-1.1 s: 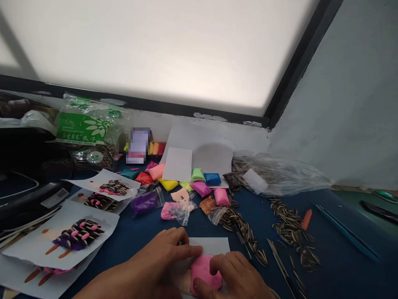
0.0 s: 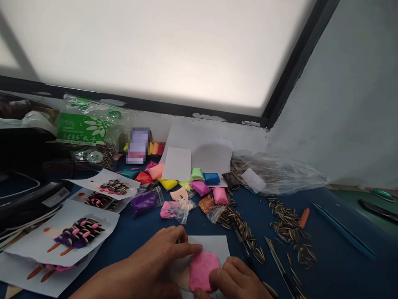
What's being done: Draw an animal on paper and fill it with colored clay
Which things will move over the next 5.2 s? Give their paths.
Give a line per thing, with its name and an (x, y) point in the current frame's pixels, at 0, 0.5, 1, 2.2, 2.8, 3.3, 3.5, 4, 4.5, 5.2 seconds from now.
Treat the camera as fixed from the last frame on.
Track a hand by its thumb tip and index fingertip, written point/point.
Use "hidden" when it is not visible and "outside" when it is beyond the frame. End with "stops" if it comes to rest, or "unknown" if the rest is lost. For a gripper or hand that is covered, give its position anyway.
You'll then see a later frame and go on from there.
left hand: outside/(205, 263) outside/(205, 257) outside/(202, 258) (190, 297)/(205, 253) (186, 294)/(204, 252) (185, 295)/(209, 258) (168, 291)/(205, 263) (163, 270)/(197, 276) (162, 267)/(197, 274) (171, 295)/(197, 261)
right hand: (206, 287)/(203, 292) (205, 274)/(194, 276) (204, 290)/(197, 275) (195, 286)/(194, 267) (196, 285)/(195, 263) (201, 278)/(197, 268) (192, 287)/(193, 271) (197, 295)/(193, 269) (202, 283)/(197, 268) (195, 279)/(194, 264)

